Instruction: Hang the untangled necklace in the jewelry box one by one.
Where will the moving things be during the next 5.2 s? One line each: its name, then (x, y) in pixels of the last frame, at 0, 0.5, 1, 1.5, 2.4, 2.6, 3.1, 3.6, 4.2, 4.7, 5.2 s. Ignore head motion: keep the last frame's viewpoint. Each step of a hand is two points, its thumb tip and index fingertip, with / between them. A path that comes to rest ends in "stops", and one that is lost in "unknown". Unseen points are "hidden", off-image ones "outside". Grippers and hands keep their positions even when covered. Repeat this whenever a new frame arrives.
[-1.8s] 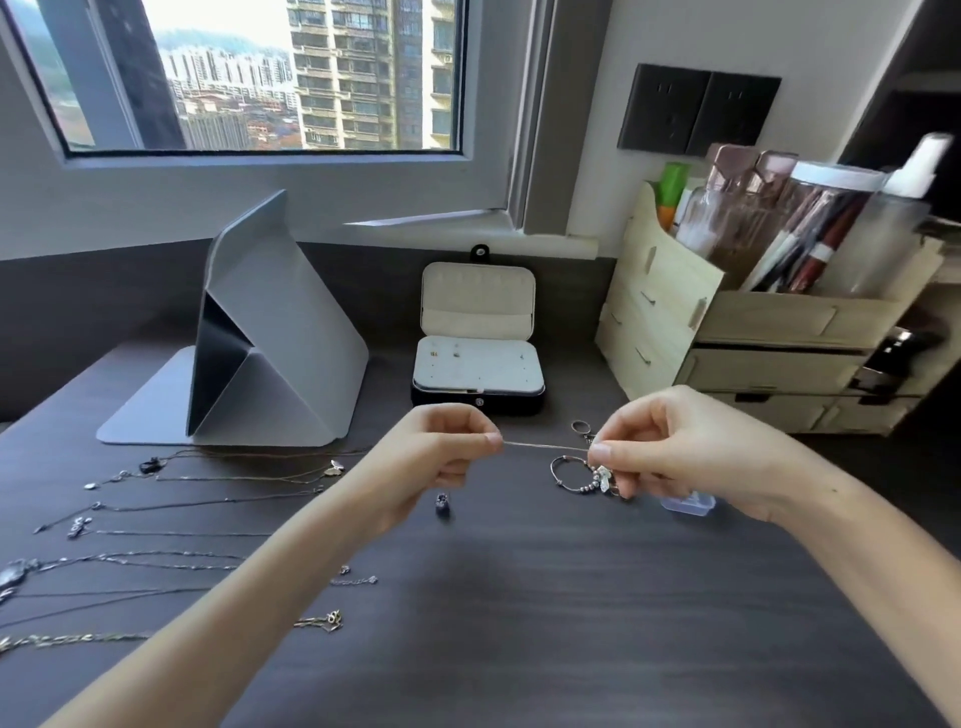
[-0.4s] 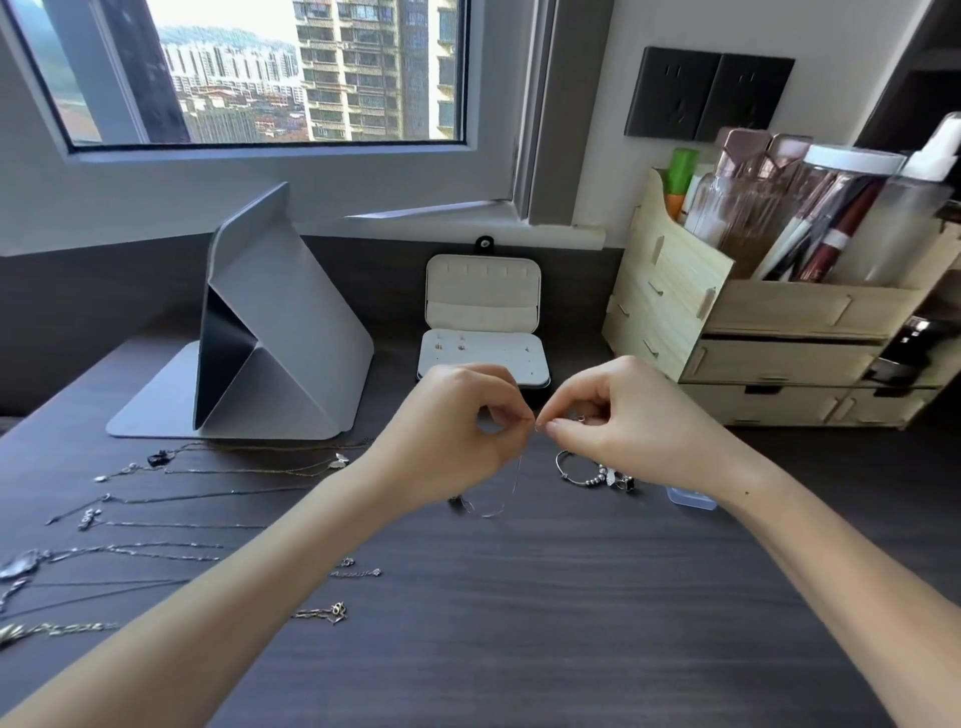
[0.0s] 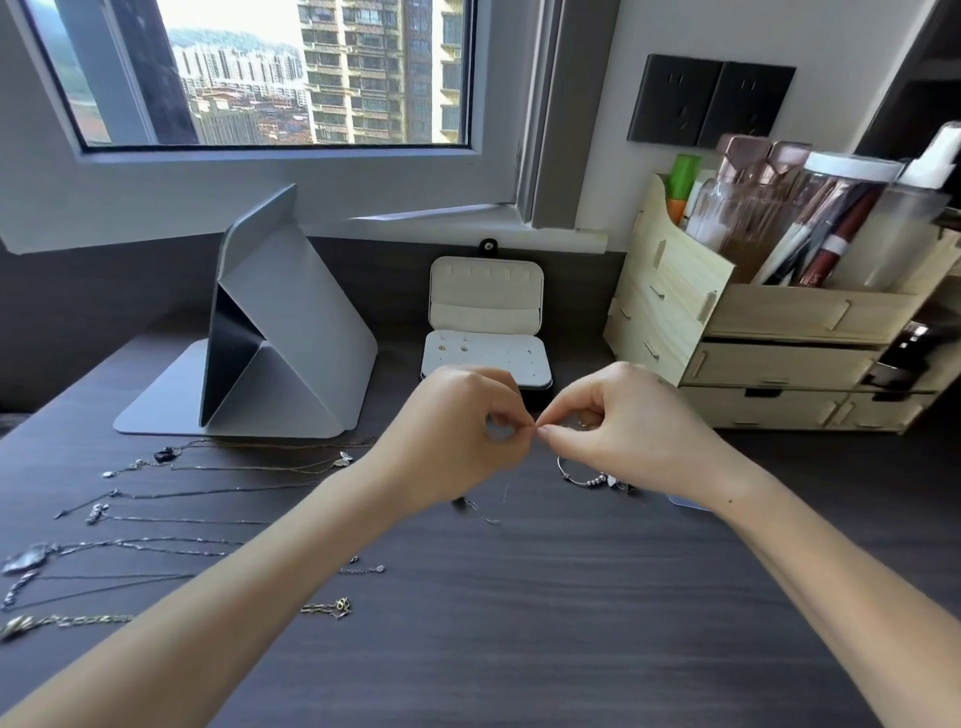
thin silver necklace with ring pendant: (512, 471) (511, 461) (489, 433) (520, 326) (494, 258) (491, 277) (493, 282) (488, 289) stops
left hand: (532, 428)/(535, 436) (501, 423)/(507, 434) (494, 370)/(492, 388) (471, 292)/(490, 286) (479, 323)/(472, 324) (478, 319)/(473, 325) (484, 257)/(487, 261) (473, 261)/(470, 273) (460, 302)/(469, 299) (463, 305)/(483, 299) (418, 309)/(451, 304)
right hand: (537, 424)/(529, 438) (530, 437)/(526, 451) (542, 372)/(548, 388) (494, 187)/(517, 218) (479, 158)/(485, 178) (477, 202)/(485, 220) (486, 245)/(484, 255) (498, 260)/(499, 271) (497, 283)/(492, 266) (520, 299)/(500, 275) (460, 335)/(456, 336)

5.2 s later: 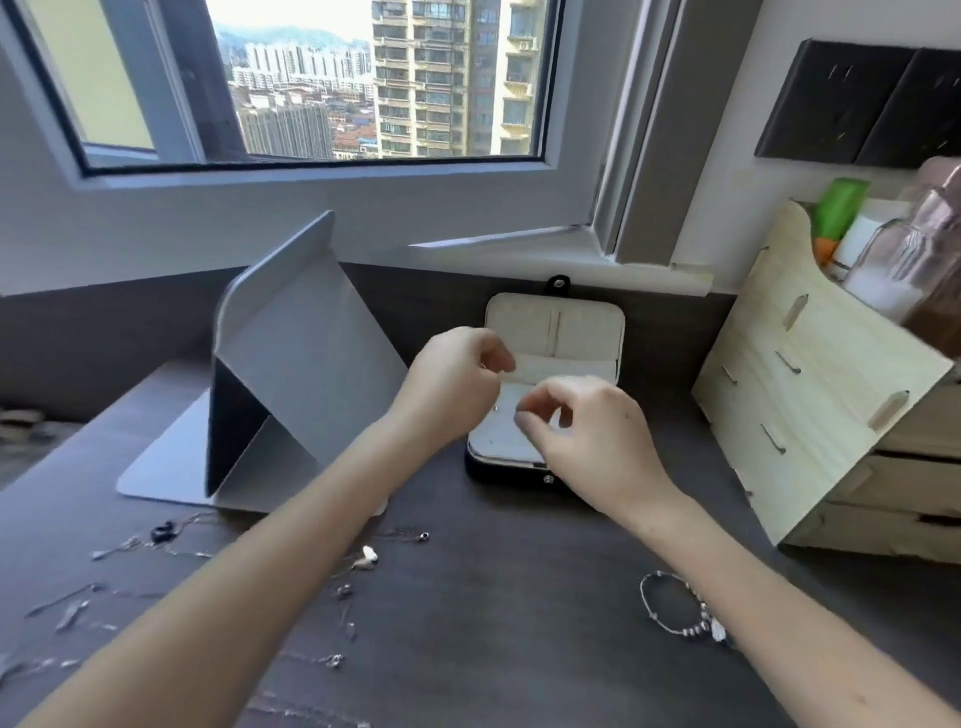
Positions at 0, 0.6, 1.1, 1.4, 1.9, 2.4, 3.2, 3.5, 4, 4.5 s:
rose-gold necklace with black pendant: (248, 519) (213, 530) (374, 518) (428, 482) (532, 439) (635, 286) (587, 305) (581, 330) stops
left hand: (467, 372)/(510, 365) (340, 510)/(369, 515) (454, 447)/(454, 447) (485, 373)/(488, 385) (537, 322)/(547, 325) (533, 333)/(570, 323) (550, 388)/(561, 380) (549, 340)/(553, 339) (566, 314)/(559, 328) (566, 352)/(553, 346)
right hand: (519, 411)/(513, 411) (406, 513)/(413, 505) (444, 414)/(447, 444) (490, 358)/(488, 385) (549, 284)/(549, 313) (616, 108)/(619, 130) (581, 229)/(586, 242) (577, 287)/(575, 296) (586, 303)/(586, 306) (594, 311)/(592, 321)

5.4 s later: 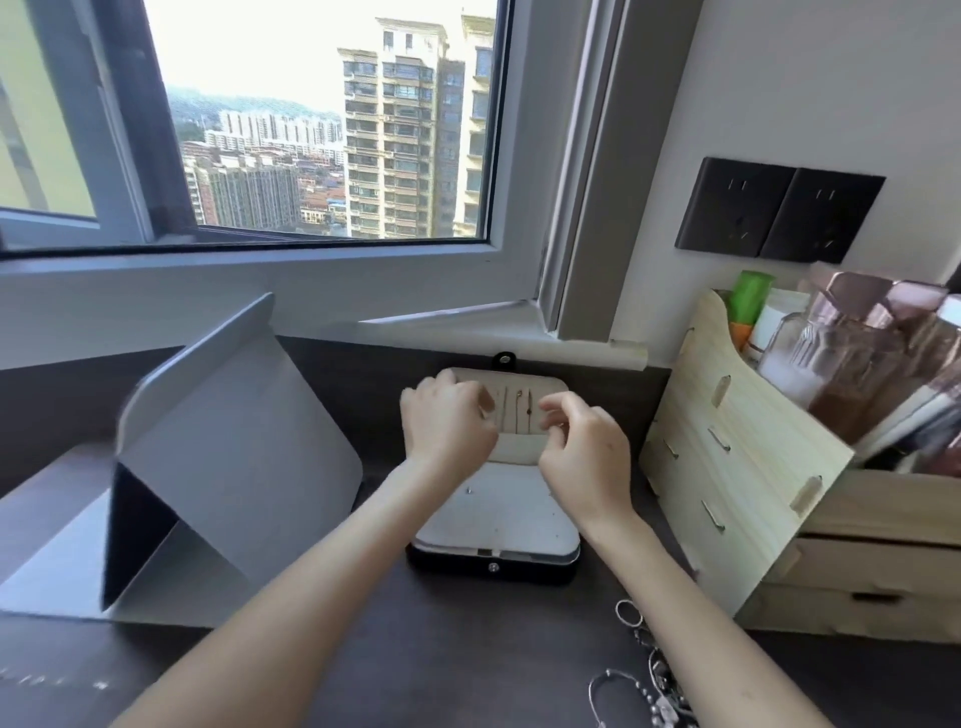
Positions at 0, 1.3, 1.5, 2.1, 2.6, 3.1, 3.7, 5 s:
thin gold necklace with white charm: hidden (202, 677) (248, 685) (410, 676) (483, 641) (467, 661) (482, 548) (469, 376)
left hand: (475, 407)/(491, 396) (295, 661)/(297, 645) (301, 611)/(299, 619) (349, 573)/(339, 546) (354, 446)/(366, 478) (516, 461)/(501, 465) (566, 306)/(557, 332) (444, 430)/(463, 423)
right hand: (562, 429)/(540, 403) (320, 590)/(312, 595) (327, 547)/(316, 571) (542, 541)/(528, 565) (643, 609)/(634, 624) (542, 662)/(527, 661) (484, 401)/(490, 417) (482, 300)/(474, 321)

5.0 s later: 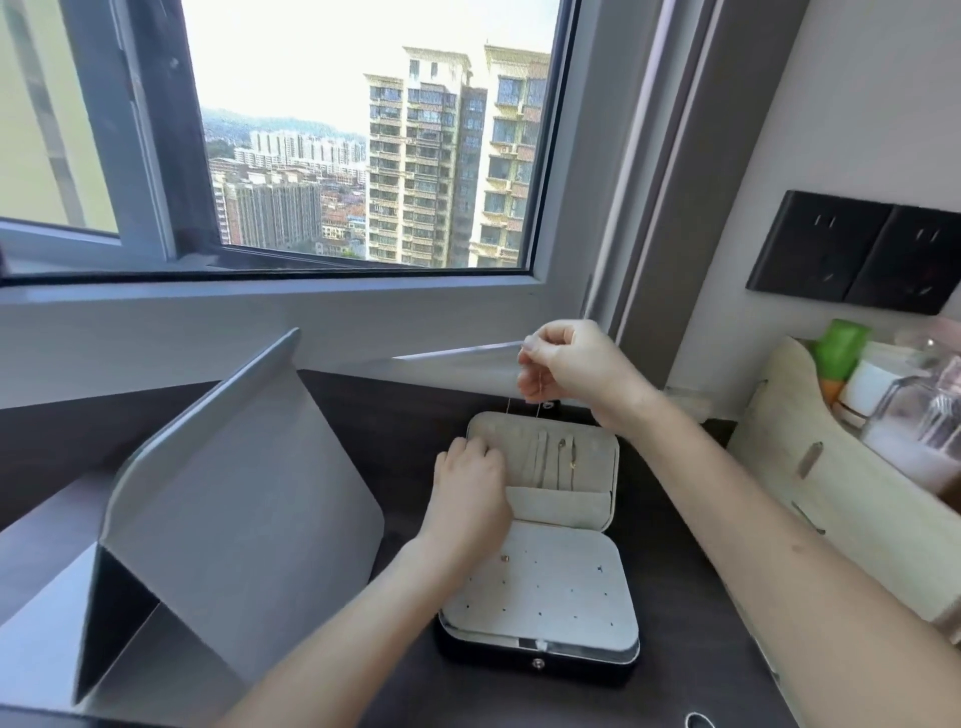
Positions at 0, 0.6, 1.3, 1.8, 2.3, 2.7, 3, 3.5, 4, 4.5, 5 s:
thin gold necklace with white charm: (514, 428) (516, 450) (514, 456) stops
thin silver necklace with small bead: outside outside outside outside outside outside outside outside (309, 706) outside outside
left hand: (478, 482)/(499, 475) (496, 422)/(489, 431) (485, 460)/(472, 483) (488, 481)/(484, 472) (483, 491)/(487, 465) (403, 515)/(448, 509) (187, 724)/outside outside outside (302, 677)/(294, 675) (617, 727)/outside
right hand: (528, 340)/(519, 363) (530, 413)/(528, 449) (530, 430)/(528, 432) (539, 440)/(522, 432) (548, 482)/(503, 448) (520, 506)/(481, 450) outside outside outside outside outside

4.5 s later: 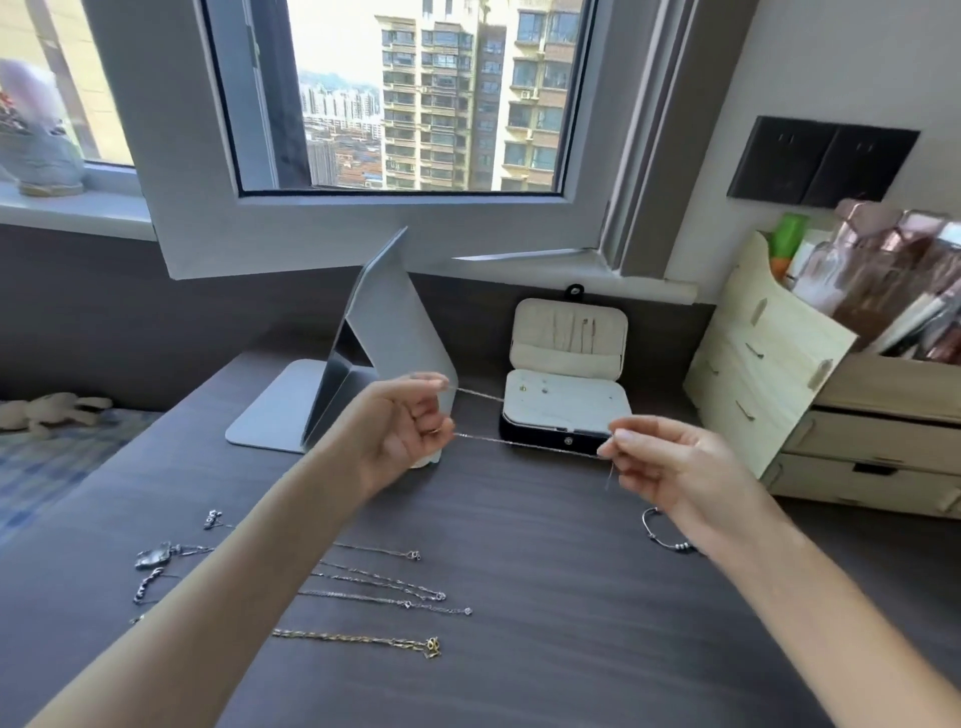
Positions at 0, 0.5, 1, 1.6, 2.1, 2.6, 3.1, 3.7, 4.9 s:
thin silver necklace with small bead: (518, 443) (592, 455) (602, 413) (595, 264) (554, 264) (540, 294) (533, 309) (536, 313) (521, 332)
left hand: (447, 394)/(447, 385) (611, 382)/(611, 400) (631, 226)/(624, 238) (520, 353)/(529, 339) (521, 348)/(530, 337) (519, 352)/(527, 349) (523, 303)/(524, 301) (515, 317)/(513, 322) (492, 339)/(507, 326)
right hand: (609, 440)/(603, 430) (596, 489)/(586, 469) (573, 324)/(586, 343) (587, 177)/(588, 193) (552, 181)/(552, 196) (538, 248)/(533, 258) (535, 289)/(529, 297) (548, 299)/(551, 304) (532, 328)/(514, 322)

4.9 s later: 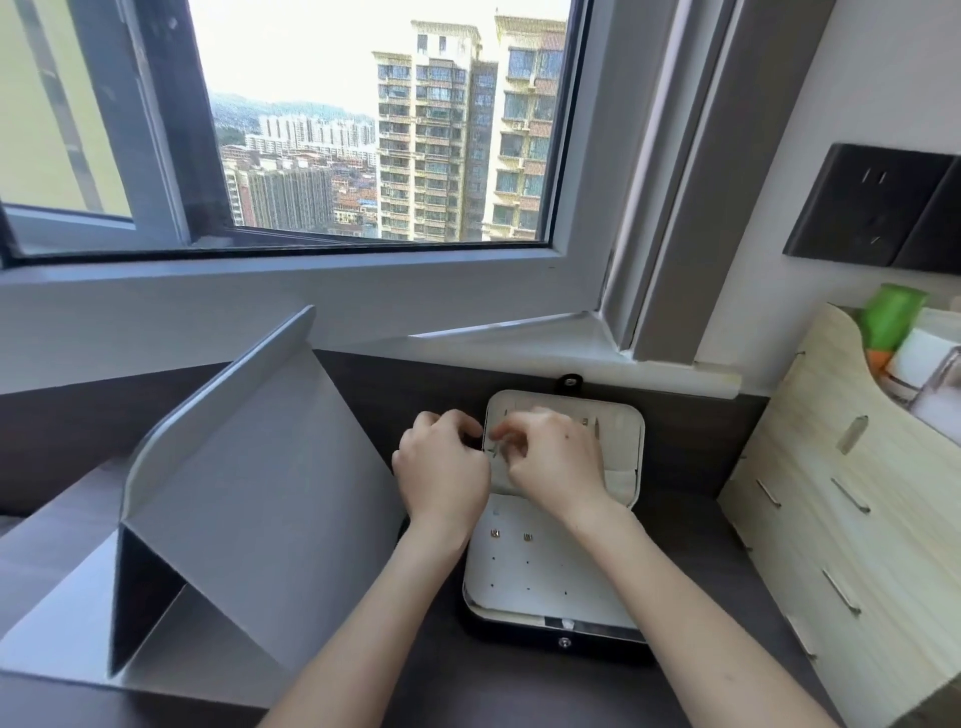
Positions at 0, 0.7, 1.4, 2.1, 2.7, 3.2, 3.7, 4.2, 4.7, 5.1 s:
left hand: (452, 451)/(476, 426) (444, 456)/(470, 426) (398, 528)/(465, 505) outside outside outside outside outside/(610, 713) outside (600, 717)/outside
right hand: (510, 433)/(485, 421) (523, 465)/(509, 446) (425, 618)/(421, 622) outside outside outside outside (603, 659)/outside (674, 667)/outside (695, 683)/outside

